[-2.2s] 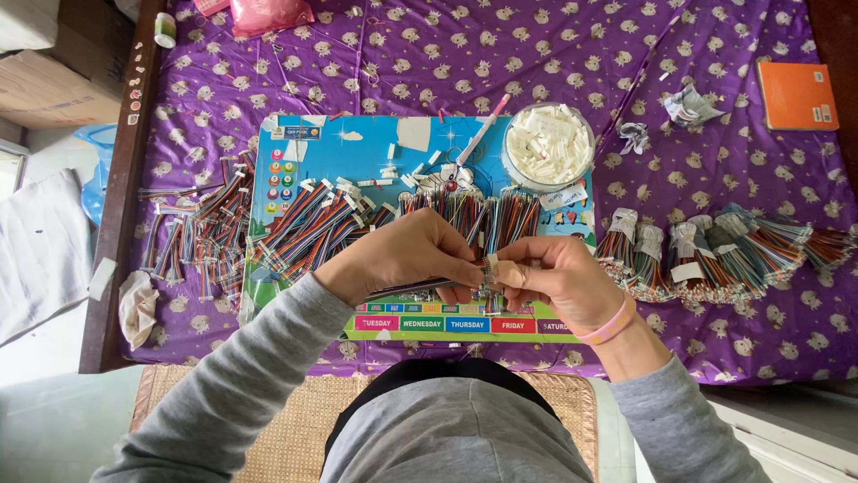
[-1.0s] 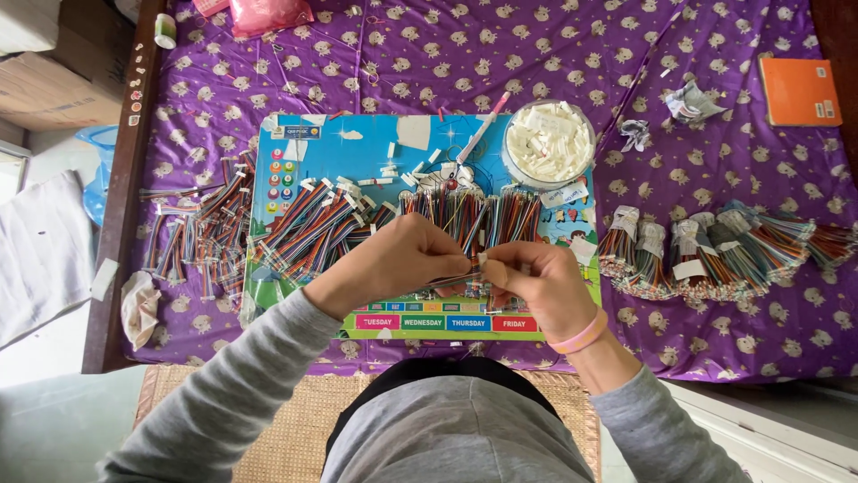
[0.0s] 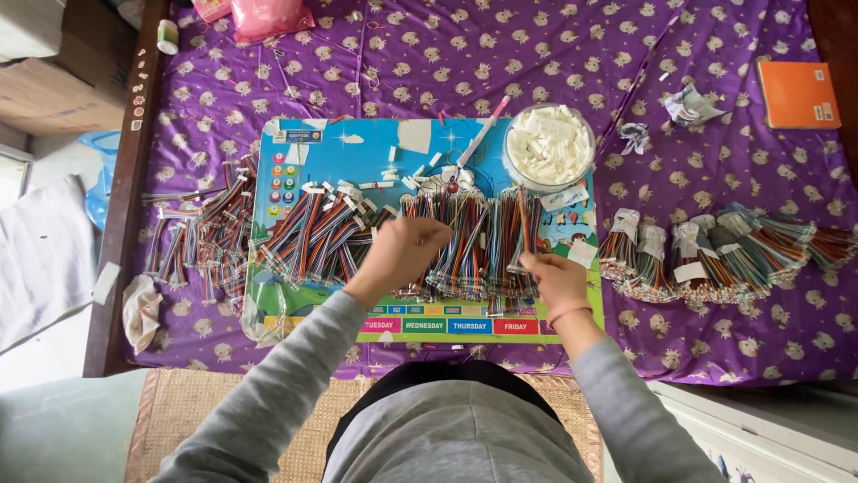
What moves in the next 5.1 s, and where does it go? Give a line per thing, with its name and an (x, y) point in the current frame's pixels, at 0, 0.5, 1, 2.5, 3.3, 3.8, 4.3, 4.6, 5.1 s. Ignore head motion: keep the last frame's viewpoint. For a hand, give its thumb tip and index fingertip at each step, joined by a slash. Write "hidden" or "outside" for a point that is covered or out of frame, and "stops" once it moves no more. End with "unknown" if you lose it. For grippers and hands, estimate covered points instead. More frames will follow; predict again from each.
multicolored wire harness: (523, 231) (490, 191) (465, 204) (460, 300) (435, 306) (429, 313) (412, 309) (408, 307) (407, 302)
left hand: (447, 238)/(454, 238) (492, 238)/(473, 252) (478, 208)/(491, 217) (505, 253)/(492, 284) (485, 281)/(492, 282) (482, 294)/(487, 298) (476, 303)/(479, 305) (474, 302)/(476, 304) (471, 295)/(470, 299)
right hand: (523, 257)/(525, 266) (498, 261)/(487, 270) (491, 276)/(487, 283) (499, 229)/(490, 231) (493, 268)/(484, 243) (482, 290)/(471, 281) (509, 286)/(491, 276) stops

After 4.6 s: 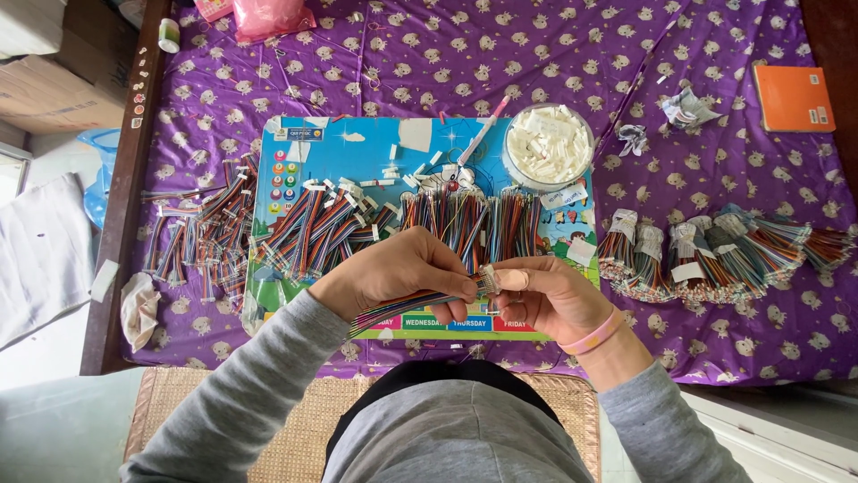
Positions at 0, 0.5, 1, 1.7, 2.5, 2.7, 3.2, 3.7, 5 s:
multicolored wire harness: (410, 302) (409, 296) (414, 297) (422, 288) (442, 273) (442, 273) (314, 211) hidden hidden
handful of small white connector housings: (401, 172) (401, 172) (401, 172) (401, 172) (401, 172) (401, 172) (401, 172) (424, 164) (432, 158)
pink and white pen: (483, 130) (483, 130) (483, 130) (483, 130) (483, 130) (483, 130) (483, 130) (494, 114) (482, 107)
left hand: (476, 295)/(479, 297) (474, 288)/(472, 293) (473, 288)/(470, 297) (466, 287)/(472, 303) (478, 272)/(469, 292) (474, 272)/(468, 291) (350, 215)/(342, 213) (385, 169)/(385, 141) (423, 166)/(434, 142)
right hand: (508, 282)/(490, 272) (505, 281)/(489, 267) (500, 281)/(489, 268) (485, 283)/(480, 281) (496, 273)/(492, 264) (492, 270)/(486, 262) (539, 159)/(536, 158) (481, 167)/(488, 152) (447, 171)/(444, 144)

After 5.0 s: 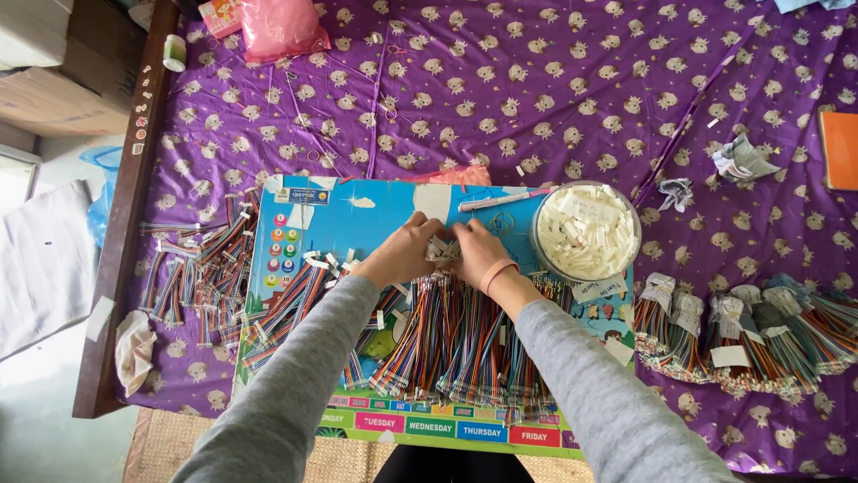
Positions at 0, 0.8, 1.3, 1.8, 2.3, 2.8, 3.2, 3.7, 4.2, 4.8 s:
bunch of wire harnesses with white plugs: (300, 303) (300, 303) (300, 303) (300, 303) (300, 303) (300, 303) (300, 303) (300, 303) (300, 303) (325, 298)
handful of small white connector housings: (441, 250) (464, 240) (502, 239) (466, 240) (482, 250) (513, 252) (511, 260) (556, 337) (592, 387) (583, 411)
left hand: (430, 265)/(443, 236) (467, 252)/(458, 235) (440, 268)/(446, 225) (455, 247)/(446, 226) (478, 249)/(472, 240) (434, 219)/(433, 213) (413, 271)/(422, 266) (409, 297)/(419, 283) (444, 257)/(439, 230) (369, 338)/(293, 282)
right hand: (457, 265)/(455, 232) (464, 214)/(452, 227) (493, 211)/(480, 211) (454, 234)/(448, 232) (469, 231)/(464, 234) (508, 218)/(492, 224) (499, 225)/(484, 233) (551, 286)/(530, 298) (571, 369)/(575, 366) (554, 387)/(567, 392)

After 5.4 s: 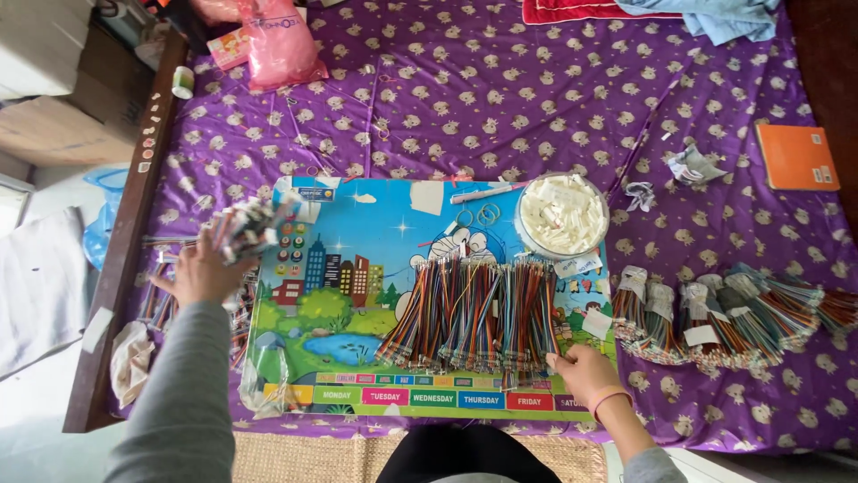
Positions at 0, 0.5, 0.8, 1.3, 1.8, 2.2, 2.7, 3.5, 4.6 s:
multicolored wire harness: (550, 319) (511, 303) (448, 293) (463, 282) (448, 333) (455, 417) (449, 386) (439, 406) (413, 385)
bunch of wire harnesses with white plugs: (248, 231) (219, 252) stops
handful of small white connector housings: (578, 372) (542, 387) (513, 392) (515, 385) (532, 404) (540, 374) (530, 377) (505, 385) (545, 367)
left hand: (260, 260)/(207, 231) (439, 304)/(454, 301) (475, 322)/(458, 338) (485, 349)/(498, 352) (430, 281)/(448, 273) (512, 371)/(504, 392) (495, 353)/(496, 363) (483, 372)/(488, 377) (473, 385)/(472, 388)
right hand: (549, 355)/(571, 373) (524, 349)/(522, 371) (497, 344)/(461, 359) (480, 355)/(478, 373) (484, 399)/(470, 405) (493, 336)/(479, 340) (507, 312)/(480, 334) (470, 329)/(454, 342) (504, 361)/(485, 347)

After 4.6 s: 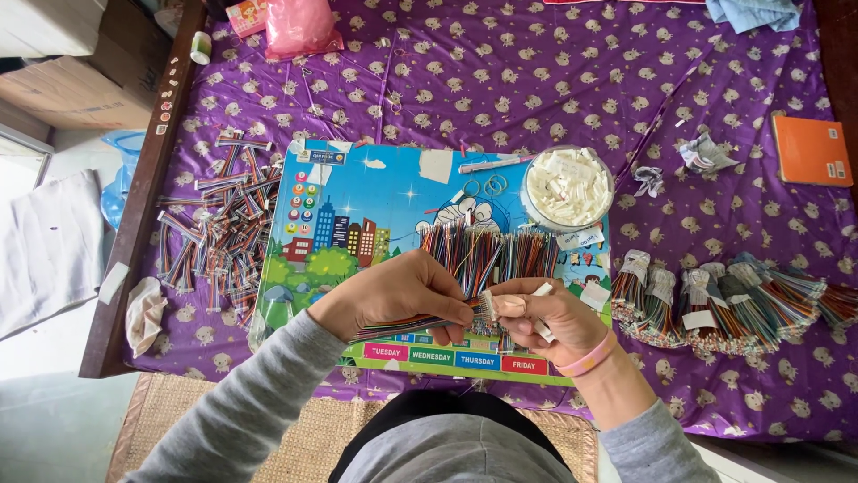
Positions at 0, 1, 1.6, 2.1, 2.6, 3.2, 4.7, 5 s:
multicolored wire harness: (416, 322) (411, 330) (405, 338) (411, 338) (407, 346) (408, 340) (430, 318) (429, 317)
handful of small white connector housings: (542, 315) (542, 318) (538, 323) (535, 324) (521, 325) (532, 329) (527, 321) (526, 321)
left hand: (472, 318)/(471, 322) (474, 322)/(470, 326) (468, 334)/(466, 335) (467, 331)/(466, 333) (468, 334)/(465, 344) (458, 313)/(459, 325) stops
right hand: (503, 309)/(486, 295) (500, 309)/(487, 299) (494, 320)/(485, 314) (486, 318)/(480, 314) (478, 324)/(475, 320) (485, 326)/(480, 320) (485, 315)/(482, 308) (488, 315)/(484, 308)

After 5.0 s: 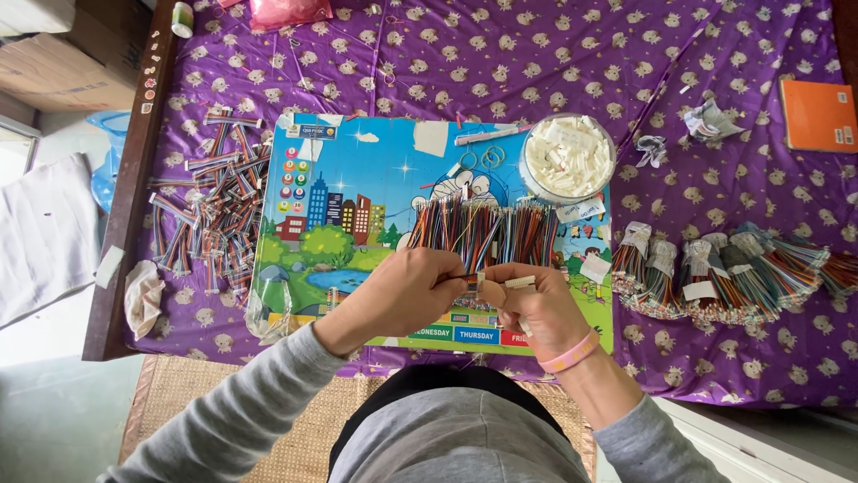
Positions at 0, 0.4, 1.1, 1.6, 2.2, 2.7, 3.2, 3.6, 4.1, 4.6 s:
multicolored wire harness: (422, 293) (421, 299) (420, 303) (423, 313) (435, 309) (364, 233) (332, 226) stops
multicolored wire harness: hidden hidden hidden hidden hidden hidden (513, 261) (487, 241) (494, 216) (476, 227)
handful of small white connector housings: (523, 295) (525, 302) (524, 303) (528, 308) (522, 306) (547, 292) (542, 308) (529, 334) (530, 320) (530, 323)
left hand: (460, 282)/(452, 302) (462, 290)/(456, 310) (463, 281)/(449, 306) (465, 287)/(454, 307) (467, 295)/(448, 315) (394, 225)/(392, 228) (472, 278)/(460, 289) (485, 271)/(504, 284) (509, 282)/(497, 311) (504, 267)/(491, 303)
right hand: (484, 290)/(480, 283) (488, 298)/(483, 289) (488, 296)/(480, 291) (489, 301)/(483, 297) (488, 289)/(480, 281) (536, 238)/(513, 255) (527, 271)/(514, 280) (494, 294)/(500, 310) (488, 297)/(491, 315) (481, 311)/(483, 325)

